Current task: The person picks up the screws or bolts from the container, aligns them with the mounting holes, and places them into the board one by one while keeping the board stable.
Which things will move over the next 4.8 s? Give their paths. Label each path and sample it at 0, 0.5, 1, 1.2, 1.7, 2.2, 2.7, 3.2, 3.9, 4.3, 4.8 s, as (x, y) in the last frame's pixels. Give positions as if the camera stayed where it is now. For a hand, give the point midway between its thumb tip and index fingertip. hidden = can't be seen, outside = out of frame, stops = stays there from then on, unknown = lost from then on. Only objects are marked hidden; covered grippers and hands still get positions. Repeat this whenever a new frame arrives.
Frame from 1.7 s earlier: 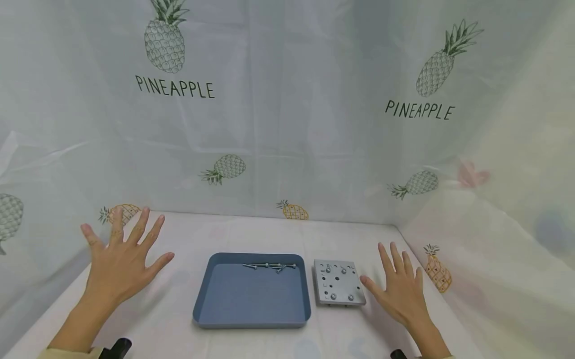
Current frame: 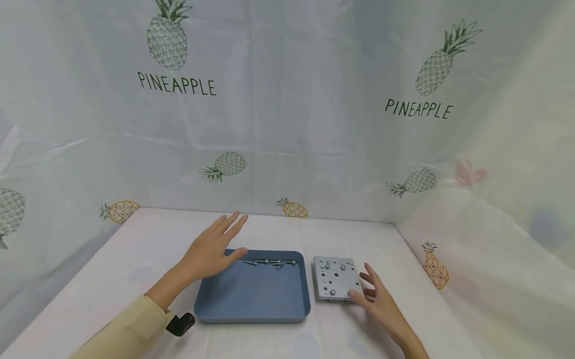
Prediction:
small silver screw: (290, 262) (290, 262) (290, 262) (290, 262) (290, 262) hidden hidden hidden (300, 256) (317, 257) (331, 258)
left hand: (245, 235) (272, 245) (285, 257) (289, 261) (292, 267) (291, 270) (291, 270) (294, 270) (301, 258) (319, 257) (335, 258)

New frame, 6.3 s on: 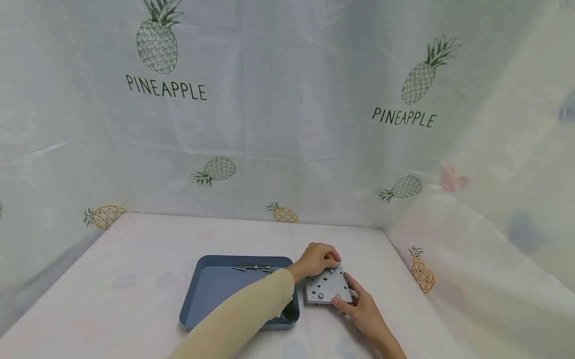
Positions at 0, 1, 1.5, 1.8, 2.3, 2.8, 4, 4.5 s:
left hand: (341, 266) (317, 253) (281, 260) (267, 265) (265, 278) (267, 281) (273, 282) (278, 277)

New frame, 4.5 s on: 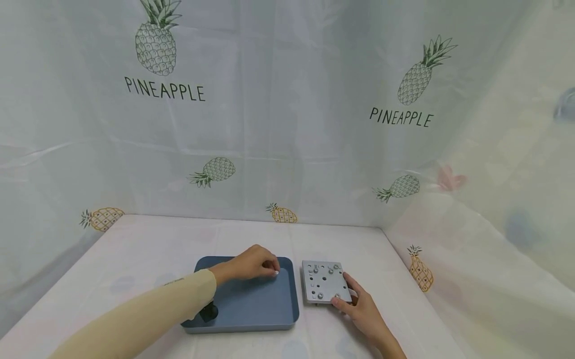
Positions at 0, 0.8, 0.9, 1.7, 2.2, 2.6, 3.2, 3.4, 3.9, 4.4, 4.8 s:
small silver screw: (277, 273) (283, 261) (285, 261) (305, 255) (315, 257) (319, 260) (323, 262) stops
left hand: (277, 277) (286, 259) (287, 258) (308, 254) (319, 256) (324, 259) (327, 264) (327, 265) (327, 266) (322, 262) (304, 255)

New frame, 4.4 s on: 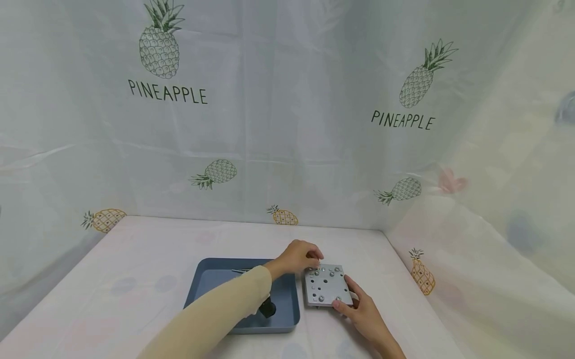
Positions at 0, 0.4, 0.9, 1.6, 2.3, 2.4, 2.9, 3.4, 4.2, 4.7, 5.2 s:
small silver screw: (268, 273) (268, 273) (268, 273) (268, 273) (270, 277) (270, 278) (272, 281) (273, 277) (281, 266) (291, 263) (301, 259)
left hand: (323, 265) (305, 257) (284, 262) (268, 282) (268, 283) (269, 284) (271, 285) (273, 282) (282, 270) (293, 265) (303, 261)

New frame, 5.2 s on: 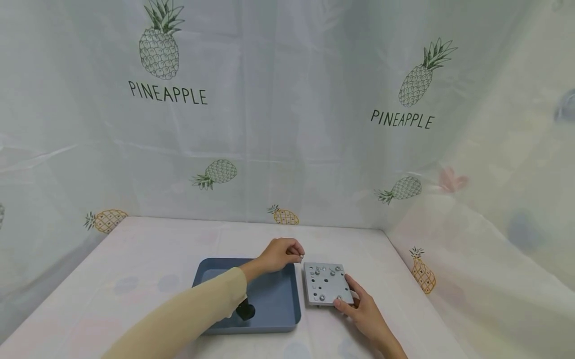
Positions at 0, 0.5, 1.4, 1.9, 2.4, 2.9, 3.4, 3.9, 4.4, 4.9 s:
small silver screw: (302, 258) (310, 261) (311, 266) stops
left hand: (303, 260) (313, 263) (314, 267) (313, 269) (304, 265) (285, 265) (270, 273) (267, 282) stops

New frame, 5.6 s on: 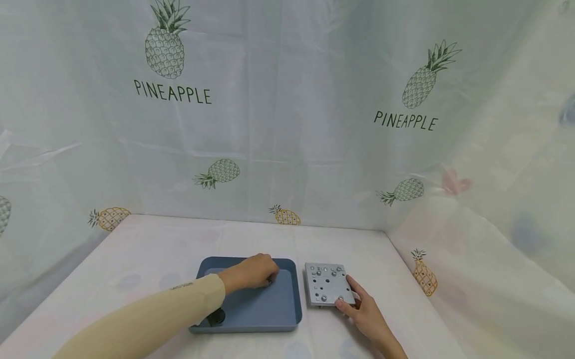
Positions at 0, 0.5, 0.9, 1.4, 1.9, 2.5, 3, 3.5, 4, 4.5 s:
small silver screw: (271, 278) (274, 280) (279, 276) (289, 273) (298, 270) (310, 273) (313, 275) stops
left hand: (270, 286) (275, 285) (279, 281) (289, 278) (299, 275) (312, 277) (314, 279) (317, 281) stops

